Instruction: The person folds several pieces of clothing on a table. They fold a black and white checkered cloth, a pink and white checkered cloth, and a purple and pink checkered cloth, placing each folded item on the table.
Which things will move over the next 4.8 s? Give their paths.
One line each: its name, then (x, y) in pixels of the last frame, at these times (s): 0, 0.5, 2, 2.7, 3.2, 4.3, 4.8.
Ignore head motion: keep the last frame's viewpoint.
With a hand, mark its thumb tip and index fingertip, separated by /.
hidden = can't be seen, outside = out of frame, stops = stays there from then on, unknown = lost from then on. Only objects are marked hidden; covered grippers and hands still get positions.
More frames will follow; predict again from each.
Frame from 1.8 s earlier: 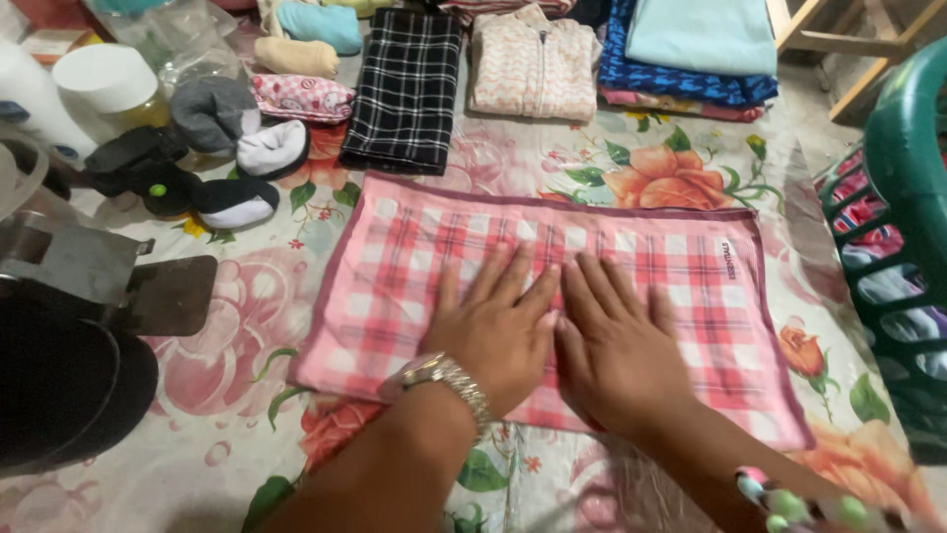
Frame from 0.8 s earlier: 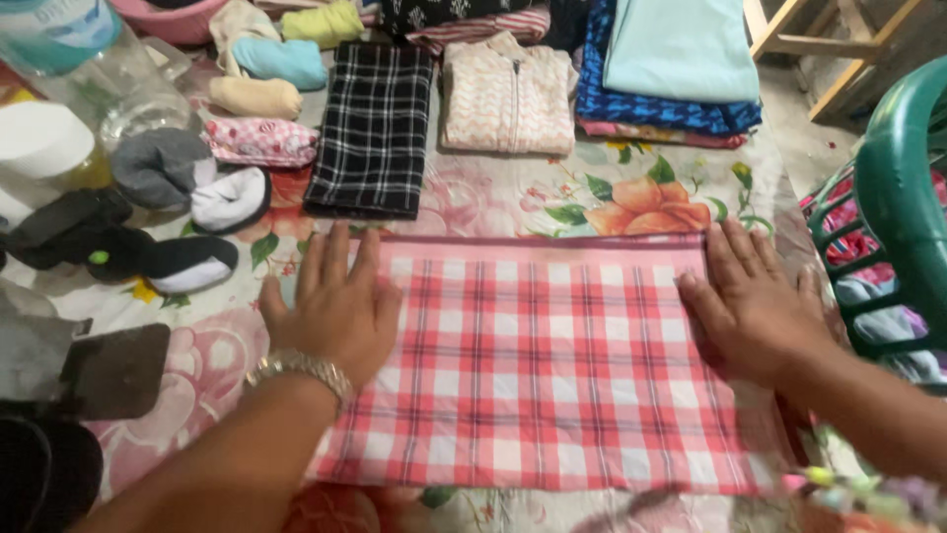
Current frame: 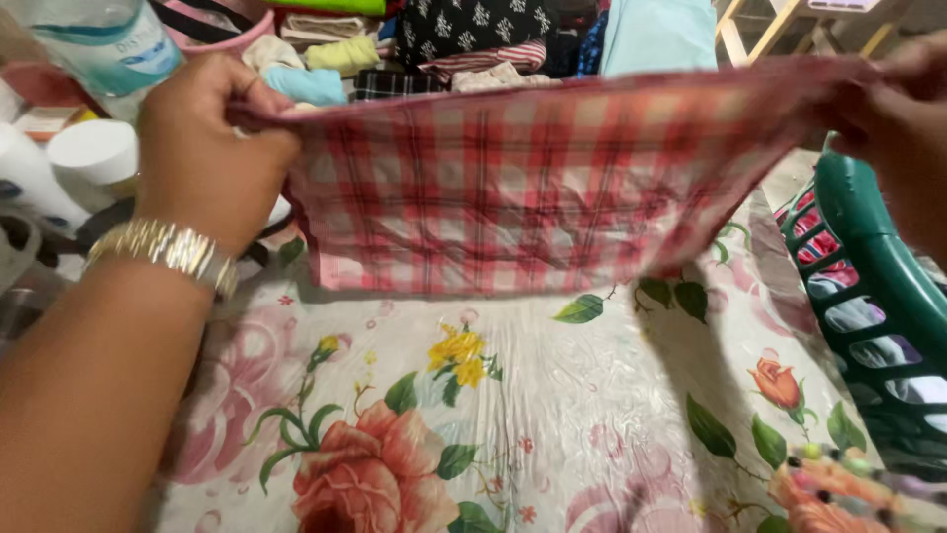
pink and white checkered cloth: (540, 185) (574, 387) (552, 328) (551, 319) (557, 318) (557, 318) (581, 324)
left hand: (278, 140)/(266, 121) (393, 496)/(342, 478) (504, 332)/(470, 271) (505, 352)/(457, 282) (542, 363)/(509, 289) (470, 296)/(433, 234) (518, 372)/(489, 296)
right hand: (855, 132)/(863, 126) (817, 409)/(835, 397) (754, 245)/(773, 271) (758, 315)/(788, 322) (589, 356)/(597, 307) (686, 257)/(716, 206) (753, 328)/(758, 323)

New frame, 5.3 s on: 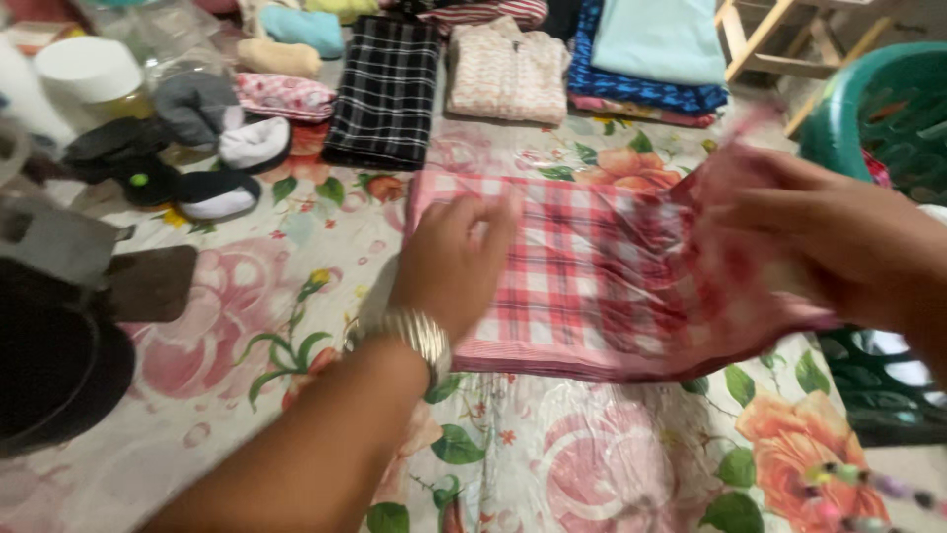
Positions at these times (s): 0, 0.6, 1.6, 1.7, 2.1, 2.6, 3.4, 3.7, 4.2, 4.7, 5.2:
pink and white checkered cloth: (621, 274) (495, 245) (504, 262) (506, 265) (504, 289) (493, 294) (506, 302) (521, 288) (566, 102) (552, 286) (558, 264)
left hand: (523, 201)/(503, 186) (431, 218)/(427, 202) (432, 301)/(416, 282) (433, 308)/(412, 272) (407, 236)/(418, 200) (503, 368)/(457, 270) (411, 305)/(353, 280) (426, 267)/(413, 276) (463, 156)/(433, 114) (475, 340)/(456, 322) (488, 220)/(460, 218)
right hand: (728, 213)/(714, 173) (561, 281)/(560, 241) (547, 331)/(553, 290) (555, 329)/(560, 289) (569, 337)/(563, 316) (618, 301)/(647, 276) (575, 249)/(605, 222) (578, 241)/(585, 250) (694, 133)/(659, 135) (683, 322)/(684, 326) (646, 235)/(661, 254)

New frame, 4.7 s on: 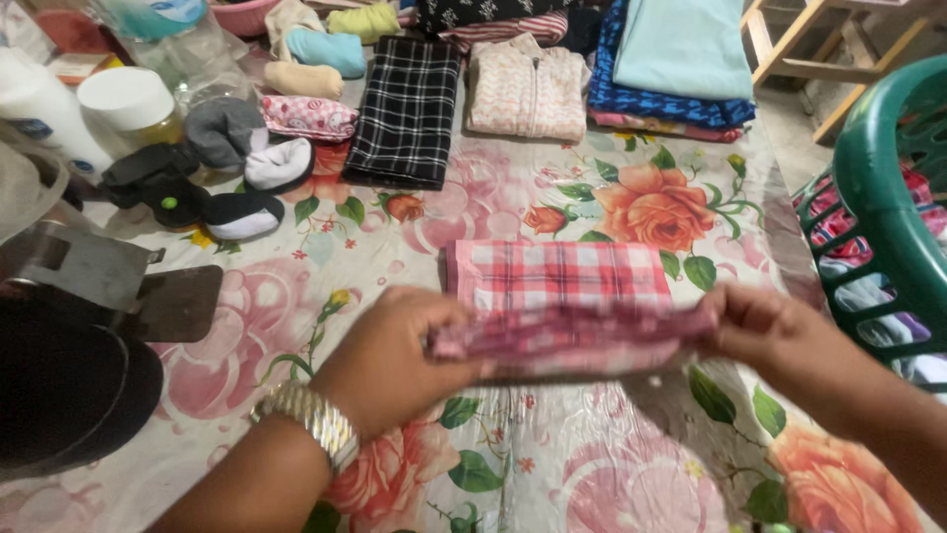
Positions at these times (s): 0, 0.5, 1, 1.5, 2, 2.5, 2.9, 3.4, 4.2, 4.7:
pink and white checkered cloth: (565, 308) (570, 281) (568, 280) (564, 285) (572, 298) (503, 188) (403, 60) (387, 71) (393, 65) (409, 91)
left hand: (487, 369)/(467, 350) (496, 237)/(467, 234) (479, 227)/(421, 198) (531, 304)/(511, 239) (511, 307)/(487, 226) (443, 209)/(439, 208) (368, 90)/(367, 96) (375, 101)/(373, 110) (447, 164)/(430, 101) (741, 265)/(730, 198)
right hand: (703, 338)/(705, 342) (661, 246)/(677, 265) (673, 231)/(699, 234) (613, 281)/(627, 220) (635, 272)/(658, 270) (615, 140)/(575, 139) (459, 10)/(438, 5) (410, 85)/(441, 69) (471, 133)/(470, 128) (928, 215)/(909, 212)

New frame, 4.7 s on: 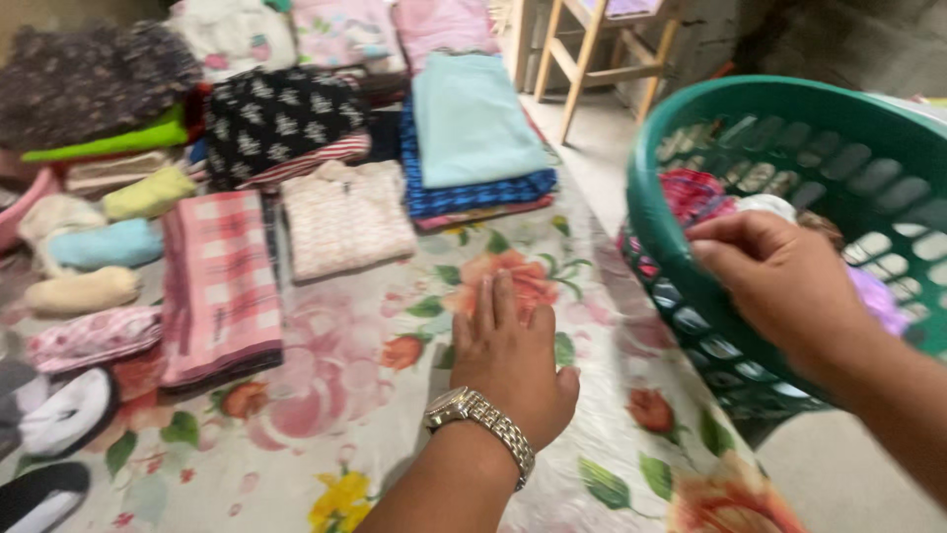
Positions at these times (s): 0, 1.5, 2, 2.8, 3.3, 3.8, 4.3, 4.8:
purple and pink checkered cloth: (876, 301) (846, 317) (374, 495) outside outside outside outside outside
black and white checkered cloth: hidden hidden (692, 296) (637, 329) (659, 335) (644, 346) (611, 335) (631, 345)
left hand: (570, 372)/(540, 304) (673, 253)/(674, 282) (381, 432)/(350, 318) (362, 416)/(366, 384) (363, 408)/(377, 387) (325, 365)/(353, 342) (340, 439)/(359, 415) (386, 425)/(380, 415)
right hand: (708, 257)/(697, 253) (651, 407)/(615, 438) (535, 390)/(550, 394) (400, 397)/(400, 359) (425, 398)/(451, 393) (432, 376)/(414, 355) (394, 454)/(425, 423) (414, 448)/(424, 419)

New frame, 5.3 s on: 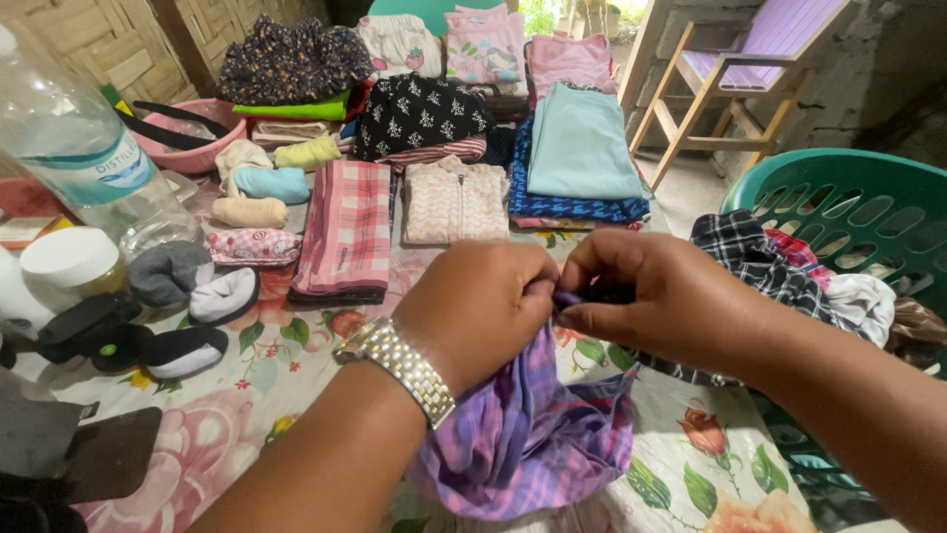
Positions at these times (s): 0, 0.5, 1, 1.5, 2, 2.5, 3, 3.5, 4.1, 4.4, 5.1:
purple and pink checkered cloth: (525, 429) (529, 415) (530, 399) (539, 411) (536, 404) (525, 416) (529, 421) (563, 429) (552, 428) (564, 444) (455, 370)
black and white checkered cloth: (747, 274) (778, 285) (684, 321) (700, 340) (848, 334) (832, 320) (820, 319) (810, 310) (833, 315) (807, 309) (742, 327)
left hand: (548, 289)/(548, 286) (565, 271)/(563, 252) (559, 249)/(574, 221) (560, 246)/(561, 222) (549, 233)/(566, 229) (556, 261)/(570, 205) (551, 270)/(560, 254) (586, 308)/(594, 295) (584, 273)/(582, 263) (569, 271)/(554, 273) (391, 155)/(410, 187)
right hand: (567, 320)/(573, 294) (580, 273)/(595, 241) (622, 224)/(609, 246) (620, 234)/(602, 239) (623, 227)/(619, 220) (593, 284)/(605, 273) (594, 297)/(610, 292) (617, 278)/(626, 271) (612, 285)/(614, 274) (605, 289)/(613, 280) (634, 245)/(658, 251)

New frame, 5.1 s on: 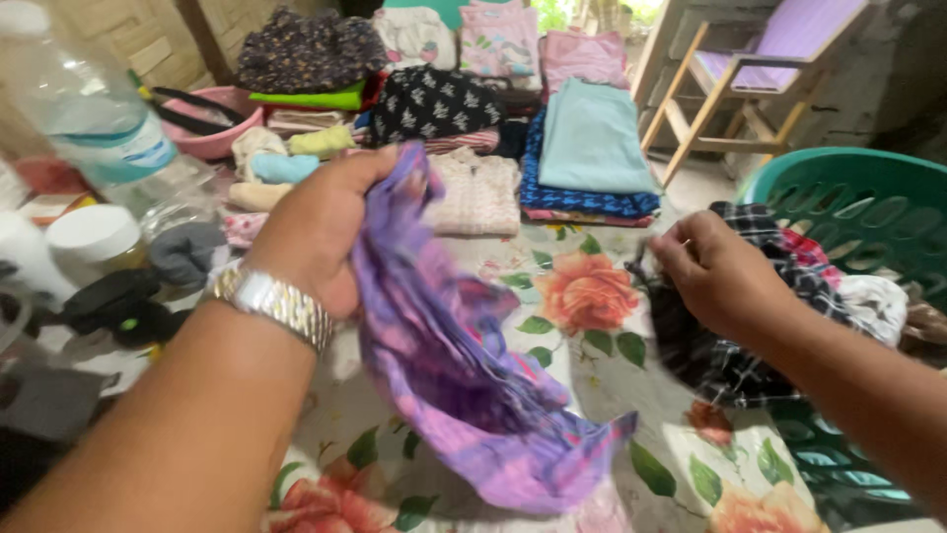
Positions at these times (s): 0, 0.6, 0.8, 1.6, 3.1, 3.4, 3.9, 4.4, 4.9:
purple and pink checkered cloth: (466, 355) (545, 353) (533, 384) (547, 342) (454, 410) (510, 379) (538, 387) (527, 396) (524, 399)
black and white checkered cloth: (747, 318) (795, 297) stops
left hand: (408, 145)/(426, 177) (411, 237)/(421, 236) (484, 264)/(471, 306) (444, 227)/(440, 237) (429, 233)/(445, 258) (437, 257)/(457, 289) (511, 194)/(493, 244) (496, 226)/(469, 267) (466, 209)/(447, 272)
right hand: (642, 239)/(666, 247) (599, 230)/(574, 240) (573, 307)/(554, 303) (652, 273)/(642, 310) (542, 318)/(510, 334) (585, 195)/(545, 223) (589, 217)/(534, 247) (591, 251)/(553, 294) (598, 241)/(577, 279)

